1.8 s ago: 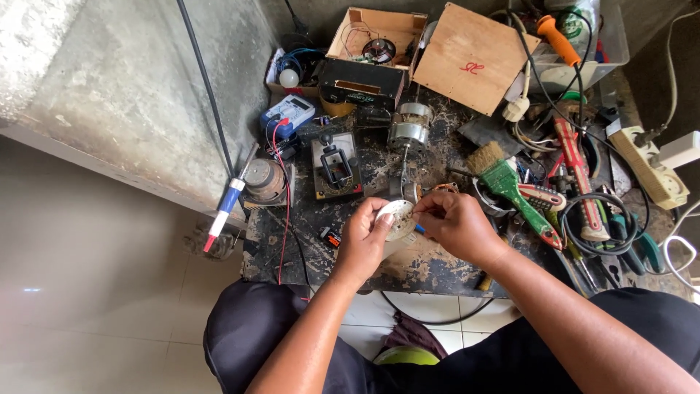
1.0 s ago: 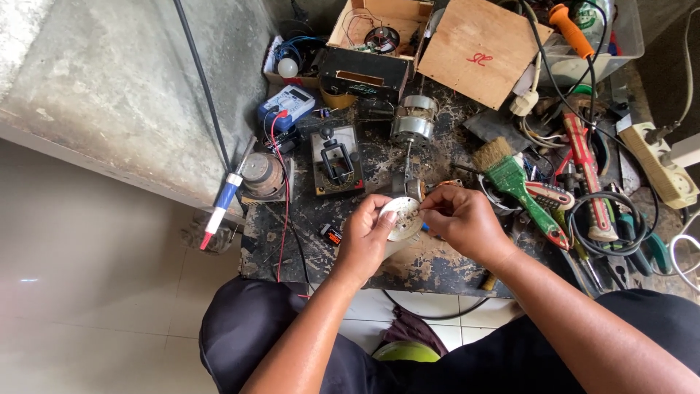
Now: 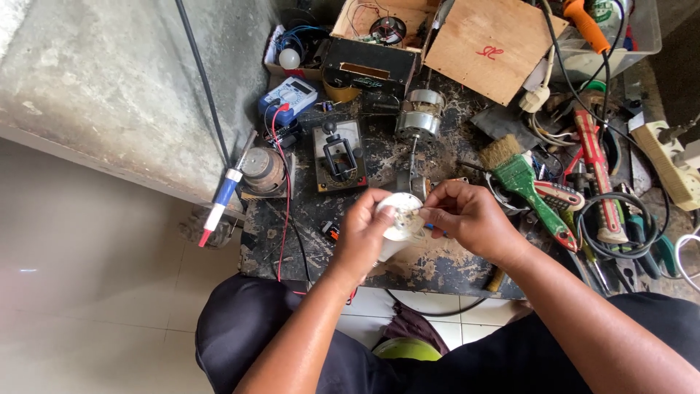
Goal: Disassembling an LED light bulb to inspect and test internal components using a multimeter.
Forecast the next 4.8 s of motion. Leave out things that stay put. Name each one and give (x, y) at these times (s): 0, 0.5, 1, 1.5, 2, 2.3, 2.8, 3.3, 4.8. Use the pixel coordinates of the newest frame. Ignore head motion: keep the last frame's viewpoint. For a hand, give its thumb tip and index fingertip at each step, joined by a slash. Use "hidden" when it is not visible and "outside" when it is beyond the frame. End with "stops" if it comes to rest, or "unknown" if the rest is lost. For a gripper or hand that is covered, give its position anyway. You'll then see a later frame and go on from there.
white LED bulb housing: (392, 243) (380, 243) (382, 224) (380, 212) (378, 208) (389, 201) (391, 202) (384, 202) (373, 206)
round white LED board: (401, 216) (386, 215) (393, 188) (409, 178) (425, 195) (442, 201) (443, 208) (435, 207) (426, 192)
left hand: (391, 208)/(396, 197) (381, 213)/(388, 194) (360, 239)/(356, 226) (355, 229)/(356, 222) (347, 199)/(350, 184) (360, 183)/(345, 167) (359, 182)/(352, 174) (353, 181)/(348, 176) (336, 177)/(336, 164)
right hand: (422, 216)/(424, 210) (401, 241)/(403, 212) (402, 228)/(403, 224) (400, 225)/(408, 224) (391, 237)/(403, 243) (391, 230)/(405, 245) (396, 230)/(404, 241) (393, 234)/(399, 242) (424, 218)/(423, 178)

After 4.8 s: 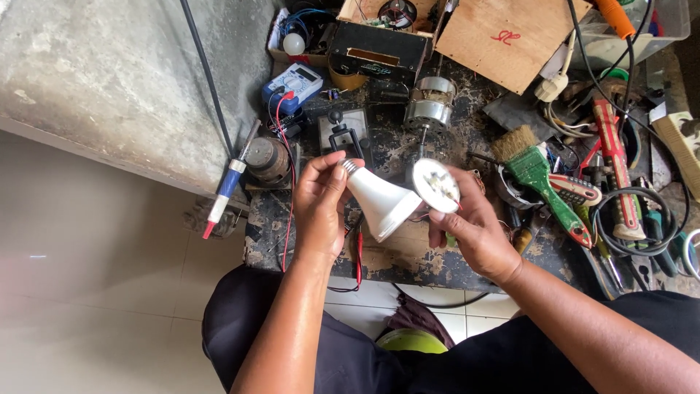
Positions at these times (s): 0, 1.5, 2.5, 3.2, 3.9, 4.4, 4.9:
white LED bulb housing: (381, 200) (375, 205) (376, 209) stops
round white LED board: (436, 186) (431, 212) (418, 220) stops
left hand: (343, 170)/(343, 157) (340, 170)/(339, 174) (356, 181)/(357, 170) (362, 176)/(357, 170) (355, 170)/(352, 171) (355, 170)/(351, 172) (351, 166)/(357, 176)
right hand: (433, 213)/(433, 171) (423, 250)/(438, 168) (401, 250)/(420, 185) stops

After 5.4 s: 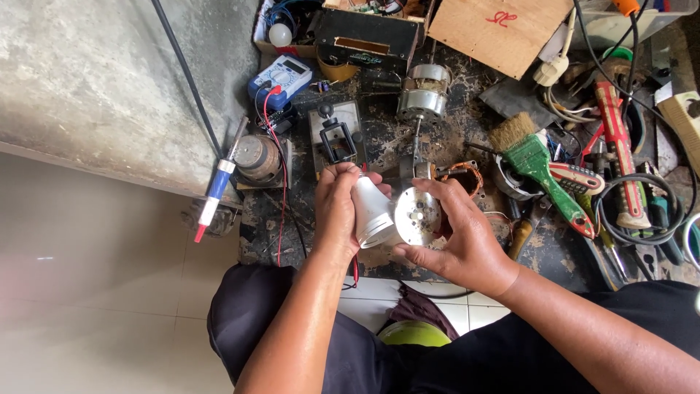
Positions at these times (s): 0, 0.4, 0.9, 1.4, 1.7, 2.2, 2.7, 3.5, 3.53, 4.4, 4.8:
white LED bulb housing: (372, 211) (371, 211) (375, 210) (409, 214) (415, 220) (422, 215) (419, 215) (416, 215) (414, 214) (390, 202) (389, 210)
round white LED board: (418, 217) (415, 219) (425, 215) (432, 197) (416, 184) (415, 179) (416, 178) (409, 175) (407, 173) (371, 170) (386, 181)
left hand: (355, 169)/(351, 168) (355, 168)/(353, 167) (346, 165)/(358, 166) (412, 197)/(425, 195) (393, 185)/(407, 189) (392, 183)/(400, 191) (395, 180)/(403, 181) (388, 177)/(400, 187) (386, 175)/(400, 185) (351, 178)/(366, 187) (364, 190)/(375, 197)
right hand: (399, 249)/(418, 181) (397, 252)/(418, 185) (400, 246)/(425, 177) (410, 232)/(438, 160) (420, 214)/(441, 167) (433, 195)/(433, 205) (433, 195)/(432, 205) (437, 198)/(432, 205) (442, 195)/(435, 200) (462, 176)/(457, 166) (424, 206)/(422, 189)

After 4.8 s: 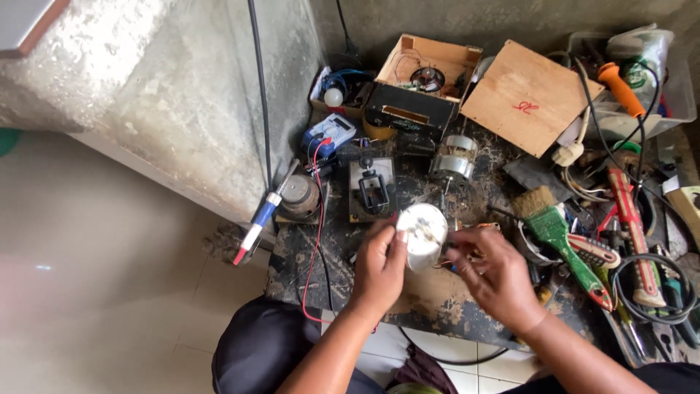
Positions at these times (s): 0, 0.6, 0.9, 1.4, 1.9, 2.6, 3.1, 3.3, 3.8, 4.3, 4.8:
white LED bulb housing: (421, 254) (448, 268) (454, 268) (440, 258) (435, 255) (451, 251) (584, 190) (566, 193) (569, 182) (590, 173) (574, 185)
round white LED board: (421, 228) (455, 239) (467, 240) (465, 240) (459, 248) (479, 244) (629, 184) (603, 190) (608, 186) (633, 181) (592, 203)
left hand: (401, 232)/(408, 241) (463, 279)/(444, 236) (463, 285)/(440, 235) (454, 275)/(439, 226) (450, 277)/(436, 226) (464, 282)/(433, 212) (435, 252)/(419, 218) (439, 253)/(423, 219) (440, 254)/(424, 221) (437, 258)/(424, 222) (429, 262)/(418, 224)
right hand: (452, 255)/(450, 239) (470, 253)/(463, 250) (482, 252)/(481, 257) (472, 255)/(462, 222) (464, 260)/(466, 213) (464, 271)/(468, 221) (608, 184)/(615, 174) (571, 206)/(593, 176) (571, 201)/(607, 172) (594, 188)/(648, 173) (576, 215)/(614, 192)

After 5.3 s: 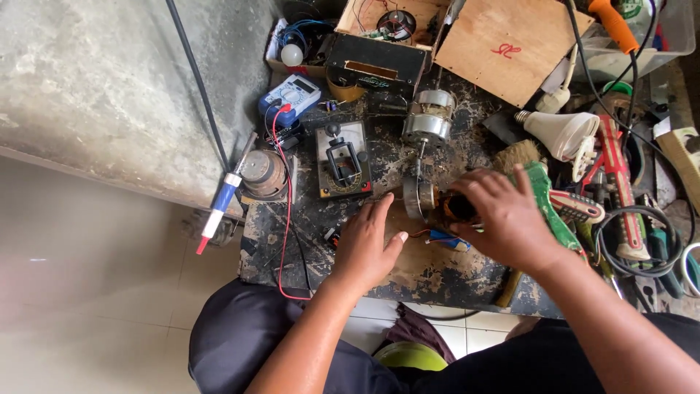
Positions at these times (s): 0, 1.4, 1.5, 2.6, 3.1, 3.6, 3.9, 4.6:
black phone holder clamp: (342, 159) (340, 159) (340, 160) (415, 173) (574, 173) (589, 173) (595, 173) (613, 173)
black and orange 9V battery: (332, 236) (332, 236) (332, 236) (332, 236) (332, 236) (332, 236) (333, 242) (355, 225)
left hand: (400, 235)/(388, 196) (355, 178)/(337, 157) (354, 177)/(332, 154) (409, 196)/(396, 186) (354, 167)/(345, 142) (335, 210)/(337, 208) (318, 252)/(332, 232) (366, 239)/(357, 215)
right hand: (454, 229)/(450, 190) (468, 210)/(467, 201) (466, 211)/(466, 203) (444, 215)/(448, 178) (558, 187)/(561, 155) unknown

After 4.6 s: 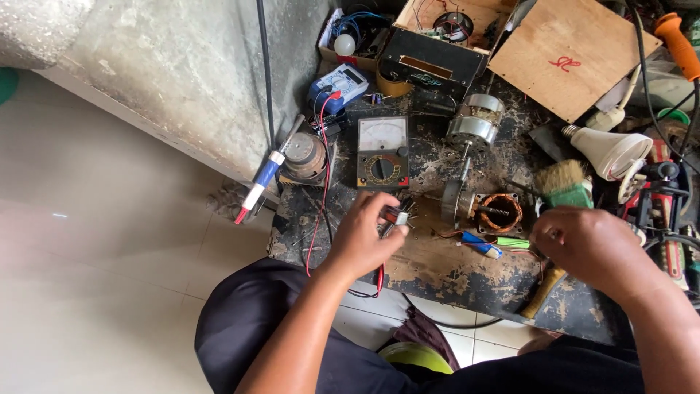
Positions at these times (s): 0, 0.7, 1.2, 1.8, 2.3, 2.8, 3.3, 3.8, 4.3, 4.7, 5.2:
black and orange 9V battery: (394, 217) (430, 245) (437, 243) stops
blue digital multimeter: (338, 89) (338, 89) (338, 89) (352, 81) (357, 77) (343, 200) (301, 235) (329, 219) (335, 222) (329, 234) (329, 234)
red test lead with probe: (320, 213) (320, 213) (320, 213) (320, 213) (320, 213) (320, 213) (397, 358) (410, 312) (413, 310) (436, 309) (432, 250)
black test lead with probe: (329, 230) (329, 230) (329, 230) (329, 230) (329, 230) (329, 230) (431, 323) (385, 288) (384, 290) (372, 271) (431, 299)
left hand: (402, 232)/(395, 208) (428, 249)/(439, 235) (443, 258)/(451, 233) (352, 111)/(339, 73) (364, 108)/(329, 64) (359, 257)/(298, 207) (351, 279)/(293, 236) (348, 239)/(300, 218) (363, 239)/(310, 220) (433, 305)/(421, 308) (327, 255)/(351, 264)
right hand: (539, 233)/(535, 240) (507, 240)/(507, 220) (507, 240)/(507, 217) (505, 243)/(506, 227) (508, 244)/(506, 230) (494, 254)/(486, 236) outside (427, 351)/(419, 347) (430, 340)/(408, 324) (444, 309)/(439, 303) (492, 287)/(479, 266)

